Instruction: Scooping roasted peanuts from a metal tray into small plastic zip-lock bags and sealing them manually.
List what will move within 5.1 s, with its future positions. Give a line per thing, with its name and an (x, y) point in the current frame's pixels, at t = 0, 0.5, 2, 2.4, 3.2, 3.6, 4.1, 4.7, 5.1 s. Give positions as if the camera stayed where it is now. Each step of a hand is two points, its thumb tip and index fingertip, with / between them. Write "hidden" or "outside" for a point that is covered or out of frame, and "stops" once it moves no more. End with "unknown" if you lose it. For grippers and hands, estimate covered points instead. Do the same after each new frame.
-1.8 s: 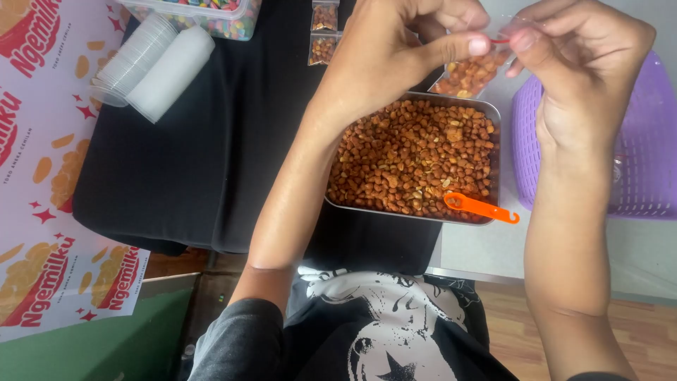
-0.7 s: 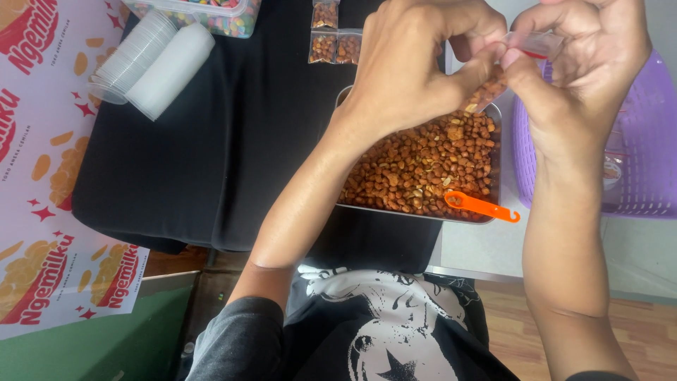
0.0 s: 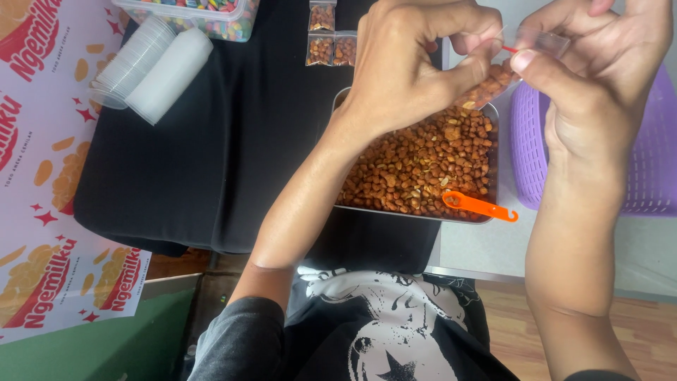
small zip-lock bag filled with peanuts: (499, 72) (492, 68) (449, 11) (391, 16) (349, 20) (346, 19) (345, 14) (354, 20) (352, 21)
left hand: (485, 47)/(478, 59) (471, 47)/(465, 52) (437, 4)/(427, 4) unknown
right hand: (513, 55)/(598, 4) (523, 51)/(613, 22) (549, 25)/outside (552, 28)/outside (565, 28)/(593, 15) (565, 26)/outside (569, 28)/(588, 28) (572, 29)/(579, 45) (577, 32)/(592, 50)

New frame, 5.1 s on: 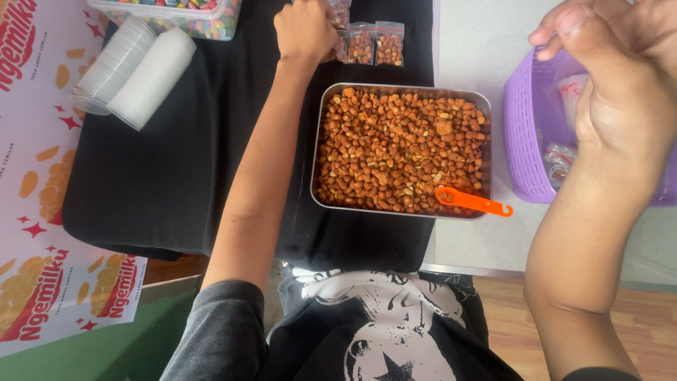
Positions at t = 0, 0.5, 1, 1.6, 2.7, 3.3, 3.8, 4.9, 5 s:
small clear zip-lock bag: hidden hidden hidden hidden (587, 152) (588, 114) (440, 173) (419, 172) (418, 176)
metal tray of roasted peanuts: (402, 150) (402, 150) (402, 150) (402, 150) (404, 156) (408, 166) stops
left hand: (318, 23)/(326, 22) (286, 30)/(300, 12) (285, 27)/(301, 6) (324, 74)/(330, 47) (324, 123)/(341, 86) (325, 139)/(344, 103) (384, 144)/(385, 98) (430, 173)/(409, 166) (432, 172)/(414, 166)
right hand: (567, 14)/(583, 32) (639, 5)/(616, 28) (655, 9)/(620, 37) (644, 83)/(642, 91) (602, 161)/(579, 154) (629, 107)/(625, 101) (460, 163)/(473, 131) (447, 167)/(424, 166) (443, 169)/(426, 164)

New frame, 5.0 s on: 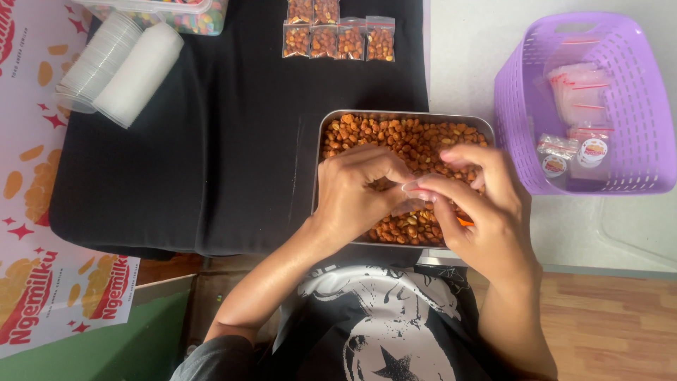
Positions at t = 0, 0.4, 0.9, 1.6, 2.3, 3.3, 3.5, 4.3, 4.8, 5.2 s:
small clear zip-lock bag: (415, 194) (415, 190) (420, 198) (388, 176) (377, 176) (375, 175) (376, 176) (378, 176) (389, 183) (400, 194)
orange plastic measuring spoon: (467, 222) (467, 222) (467, 222) (467, 222) (463, 219) (461, 200) (444, 194) (454, 188) (462, 184) (443, 194)
left hand: (429, 190)/(411, 184) (423, 224)/(442, 178) (420, 233)/(442, 181) (392, 201)/(398, 155) (385, 202)/(385, 158) (388, 195)/(384, 155) (389, 196)/(385, 155) (389, 196)/(387, 157) (400, 203)/(396, 164) (412, 213)/(410, 170)
right hand: (440, 185)/(424, 182) (437, 195)/(422, 192) (434, 210)/(427, 206) (492, 229)/(494, 194) (486, 228)/(483, 223) (473, 205)/(461, 193) (453, 199)/(444, 189) (465, 193)/(456, 181) (484, 188)/(472, 179) (460, 199)/(452, 189)

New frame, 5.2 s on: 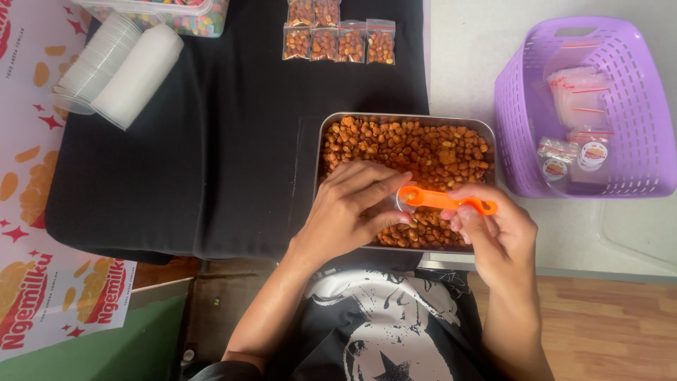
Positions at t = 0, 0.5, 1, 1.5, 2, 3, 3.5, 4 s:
small clear zip-lock bag: (402, 200) (400, 197) (380, 180) (378, 178) (380, 179) (400, 195) (404, 210) (398, 216)
orange plastic measuring spoon: (447, 201) (430, 206) (474, 206) (461, 214) (440, 212) (465, 204) (436, 215) (413, 212)
left hand: (414, 219)/(412, 176) (410, 218)/(410, 173) (389, 209)/(385, 159) (387, 205)/(384, 156) (390, 204)/(388, 158) (407, 222)/(406, 175) (419, 234)/(423, 189) (411, 216)/(426, 191)
right hand: (462, 204)/(454, 195) (443, 216)/(430, 213) (487, 217)/(481, 203) (470, 217)/(461, 209) (450, 216)/(441, 205) (481, 207)/(474, 199) (436, 218)/(429, 207) (433, 213)/(407, 215)

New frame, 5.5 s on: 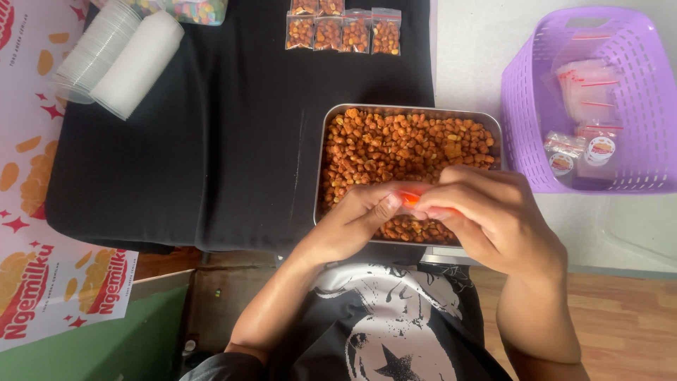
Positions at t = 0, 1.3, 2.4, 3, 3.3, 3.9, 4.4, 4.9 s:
small clear zip-lock bag: (406, 205) (346, 165) (364, 166) (365, 168) (368, 168) (386, 184) (393, 185) (403, 194)
orange plastic measuring spoon: (413, 199) (457, 156) (449, 160) (438, 165) (440, 163) (459, 172) (459, 178) (442, 184)
left hand: (401, 201)/(434, 193) (322, 159)/(373, 146) (385, 187)/(378, 141) (385, 188)/(379, 143) (387, 188)/(379, 144) (403, 206)/(401, 158) (404, 207)/(407, 159) (414, 218)/(417, 169)
right hand: (431, 206)/(420, 207) (470, 151)/(457, 145) (461, 153)/(448, 152) (448, 158)/(437, 155) (455, 156)/(442, 154) (486, 167)/(469, 159) (486, 174)/(469, 166) (452, 183)/(444, 173)

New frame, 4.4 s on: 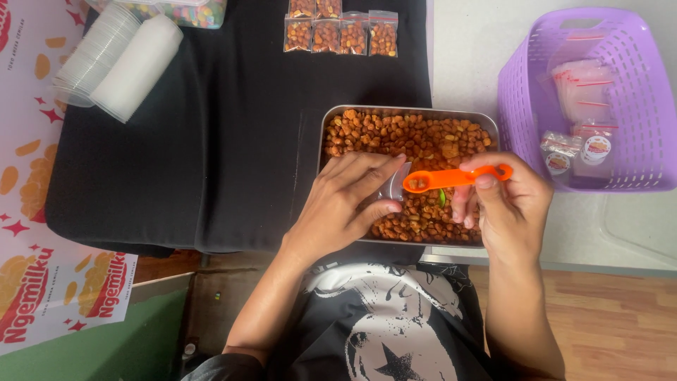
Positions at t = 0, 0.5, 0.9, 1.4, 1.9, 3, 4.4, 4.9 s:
small clear zip-lock bag: (391, 185) (401, 194) (401, 186) (365, 170) (348, 150) (351, 169) (343, 144) (350, 170)
orange plastic measuring spoon: (457, 178) (440, 184) (412, 188) (442, 180) (439, 178) (438, 182) (432, 196) (432, 196)
left hand: (402, 206)/(405, 160) (412, 217)/(415, 169) (407, 207)/(408, 161) (352, 164)/(384, 148) (339, 155)/(367, 131) (350, 156)/(355, 141) (349, 154)/(352, 124) (359, 167)/(338, 115)
right hand: (483, 174)/(466, 166) (450, 183)/(442, 173) (429, 193)/(414, 189) (464, 197)/(446, 196) (454, 186)/(441, 183) (445, 187)/(437, 183) (439, 193)/(428, 188) (439, 194)/(427, 190)

